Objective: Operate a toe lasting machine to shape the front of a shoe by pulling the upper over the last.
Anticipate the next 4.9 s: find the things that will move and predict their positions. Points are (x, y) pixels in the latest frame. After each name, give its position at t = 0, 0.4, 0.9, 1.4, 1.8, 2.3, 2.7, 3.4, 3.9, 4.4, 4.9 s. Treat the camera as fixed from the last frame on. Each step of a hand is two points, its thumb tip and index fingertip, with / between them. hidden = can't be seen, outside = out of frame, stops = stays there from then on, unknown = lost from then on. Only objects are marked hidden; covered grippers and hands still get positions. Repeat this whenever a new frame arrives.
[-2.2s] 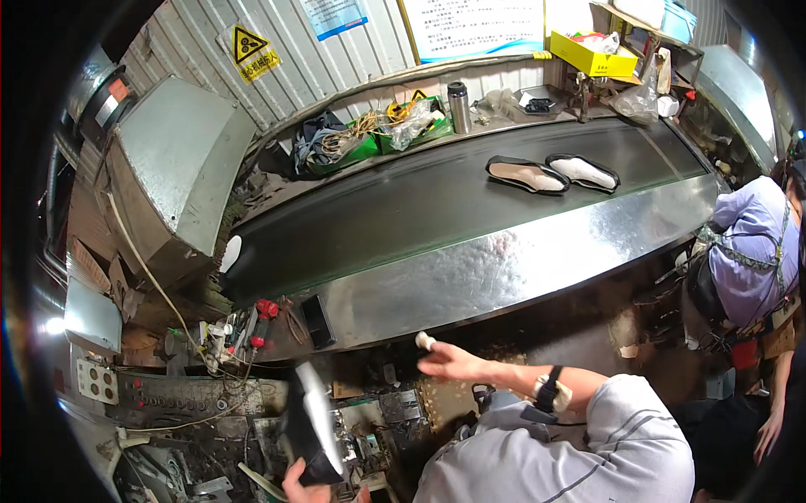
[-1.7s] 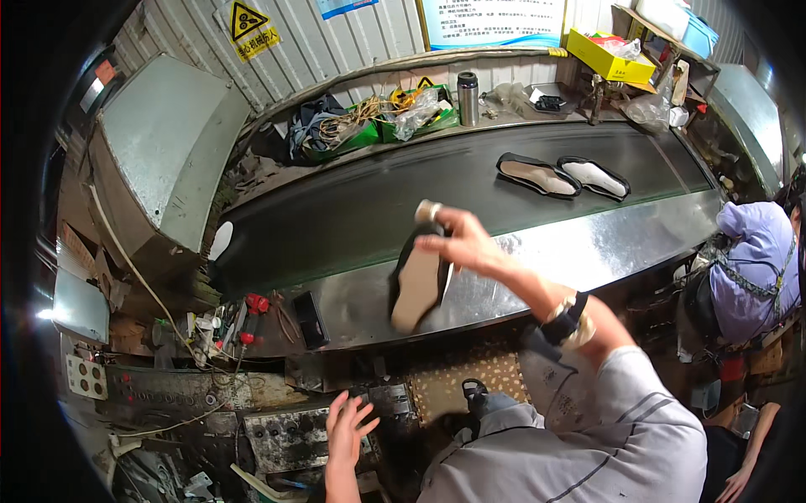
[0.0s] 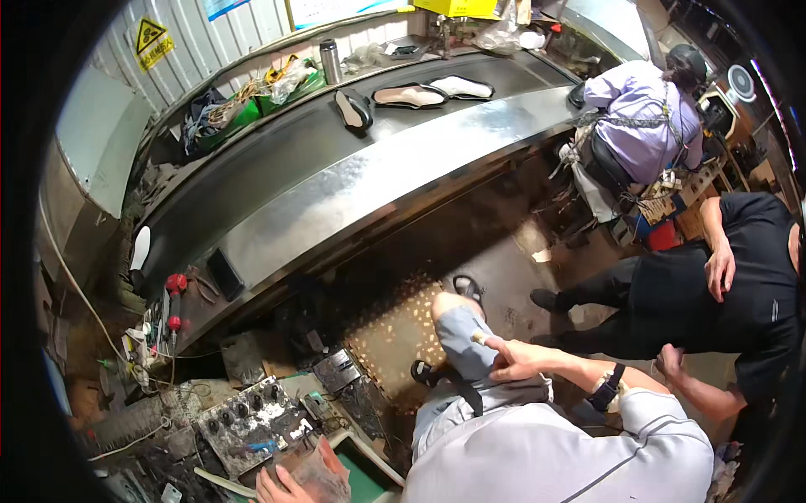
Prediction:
left hand: (281, 469)/(266, 471) (277, 465)/(263, 466) (273, 467)/(266, 472) (266, 476)/(259, 481) (264, 476)/(257, 479) (264, 476)/(257, 481) (264, 473)/(255, 480) (272, 470)/(268, 480) stops
right hand: (494, 372)/(484, 347) (480, 332)/(483, 272) (469, 306)/(466, 279) (508, 340)/(493, 331) (496, 337)/(485, 318) (509, 349)/(498, 336) (526, 356)/(531, 353) (489, 339)/(478, 280) (503, 349)/(491, 307) (497, 346)/(484, 291) (498, 343)/(482, 294)

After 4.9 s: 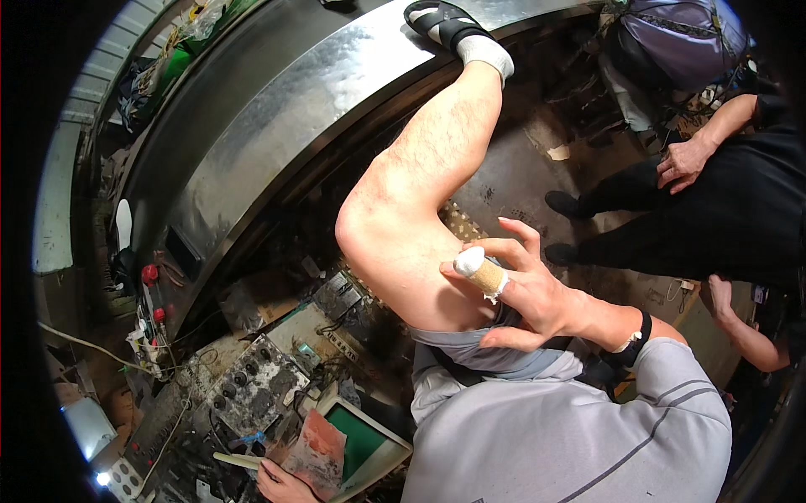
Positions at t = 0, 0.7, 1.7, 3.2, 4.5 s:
left hand: (266, 460)/(268, 466) (266, 461)/(270, 465) (274, 446)/(269, 444) outside outside
right hand: (481, 346)/(458, 268) (517, 331)/(507, 322) (434, 229)/(417, 218) (306, 245)/(301, 244) (281, 282)/(286, 269)

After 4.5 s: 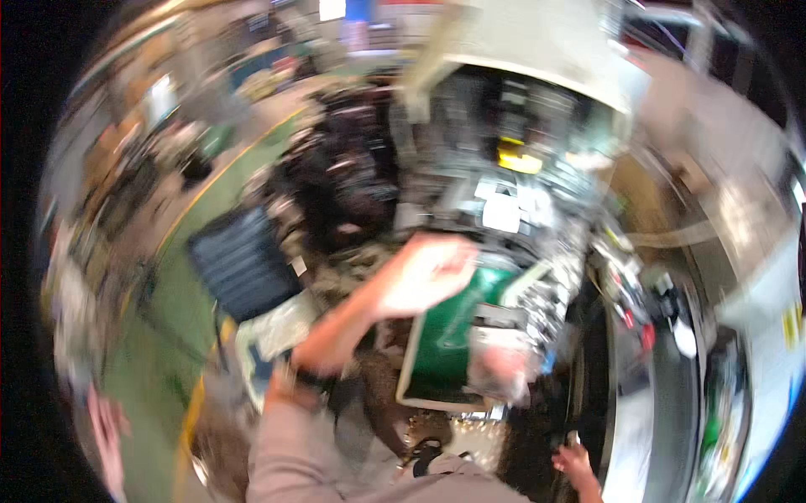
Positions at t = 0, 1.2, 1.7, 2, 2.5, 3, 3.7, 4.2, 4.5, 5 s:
black leather shoe upper: (665, 302) (653, 317) (682, 415) (651, 453) (634, 487) (630, 499) (632, 459) (623, 460) (615, 461) (620, 455)
green shoe last with white insole: (684, 337) (684, 337) (684, 337) (665, 322) (664, 348) (655, 447) (633, 470) (621, 469) (609, 476) (619, 471)
left hand: (471, 279)/(475, 267) (652, 357)/(660, 329) (669, 413)/(675, 410) (657, 314)/(663, 301) (654, 359)/(655, 349) (619, 453)/(623, 465) (650, 445)/(644, 449) (642, 448)/(639, 443) (635, 452)/(625, 450) (637, 445)/(634, 437)
right hand: (563, 446)/(561, 448) (607, 485)/(604, 486) (649, 463)/(637, 468) (639, 469)/(618, 479) outside outside (596, 475)/(614, 469) (603, 464)/(619, 485) (585, 476)/(601, 486) (595, 473)/(615, 483)

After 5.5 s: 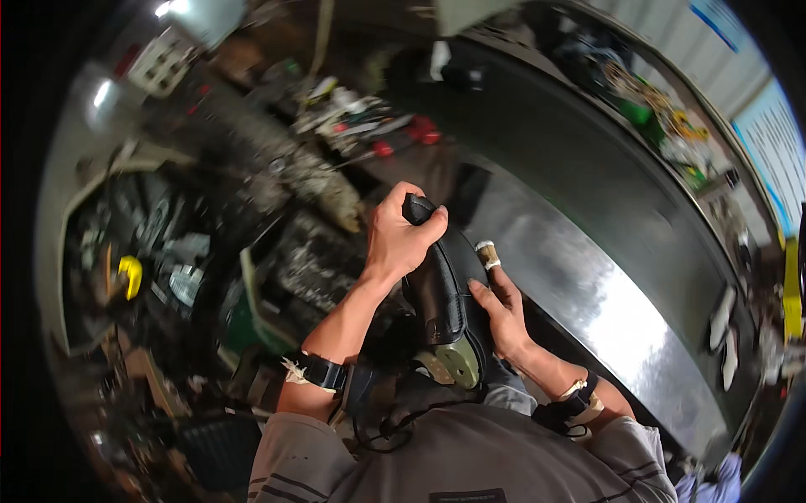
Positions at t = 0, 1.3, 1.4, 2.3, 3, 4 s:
black leather shoe upper: (438, 283) (204, 318) (204, 317) (205, 295) (219, 295) (212, 292)
green shoe last with white insole: (451, 358) (216, 356) (216, 354) (202, 336) (215, 335) (207, 338)
left hand: (442, 210)/(423, 206) (192, 342)/(201, 332) (192, 340)/(200, 330) (200, 319)/(208, 311) (212, 316)/(219, 309) (208, 318)/(218, 309)
right hand: (472, 281)/(473, 261) (218, 306)/(220, 292) (218, 303)/(219, 289) (207, 286)/(222, 268) (220, 282)/(240, 261) (217, 286)/(230, 271)

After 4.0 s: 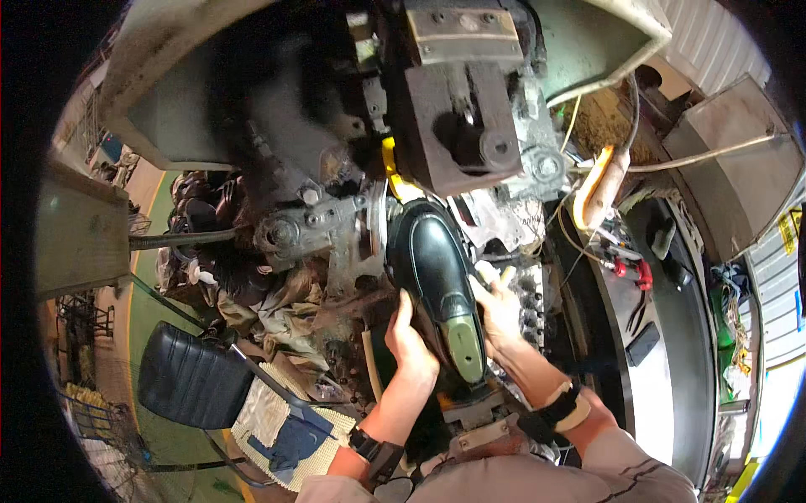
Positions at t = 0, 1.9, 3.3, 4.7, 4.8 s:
green shoe last with white insole: (461, 343) (465, 340) (463, 340) (452, 325) (447, 328)
left hand: (404, 292)/(418, 289) (399, 283)/(418, 275) (398, 284)/(412, 281) (482, 326)/(410, 288) (472, 329)/(408, 291)
right hand: (469, 279)/(473, 267) (474, 268)/(464, 262) (472, 261)/(465, 255) (503, 336)/(510, 327) (502, 338)/(507, 329)

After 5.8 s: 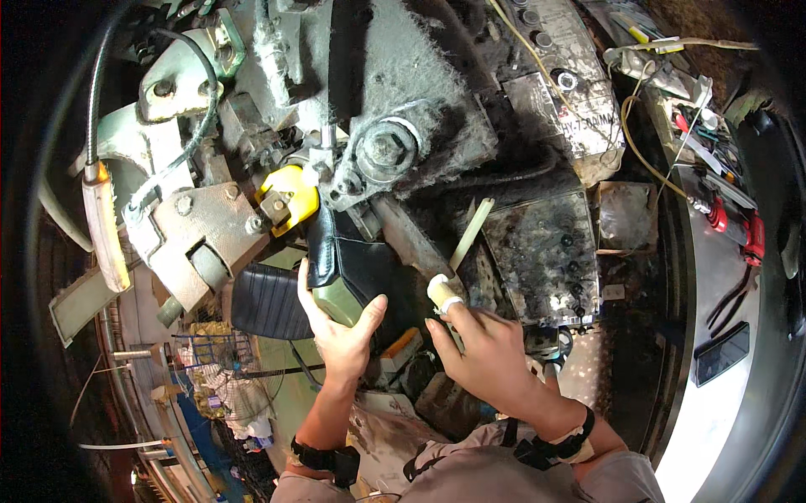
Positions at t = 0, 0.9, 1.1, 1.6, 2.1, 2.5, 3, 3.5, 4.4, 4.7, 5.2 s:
black leather shoe upper: (346, 255) (348, 248) (345, 241) (339, 248) (336, 252) (328, 290) outside outside outside outside outside
green shoe last with white insole: (339, 302) (348, 292) (354, 284) (311, 341) (310, 318) (305, 354) outside outside hidden hidden outside
left hand: (384, 299)/(309, 259) (390, 293)/(318, 251) (396, 281)/(323, 244) (415, 430)/(366, 400) (328, 314)/(320, 295) (310, 280)/(310, 252) outside outside unknown
right hand: (435, 328)/(444, 305) (445, 307)/(459, 286) (461, 295)/(479, 282) (442, 295)/(426, 256) (370, 307)/(366, 239) (348, 358)/(399, 265) (468, 487)/outside outside outside outside outside

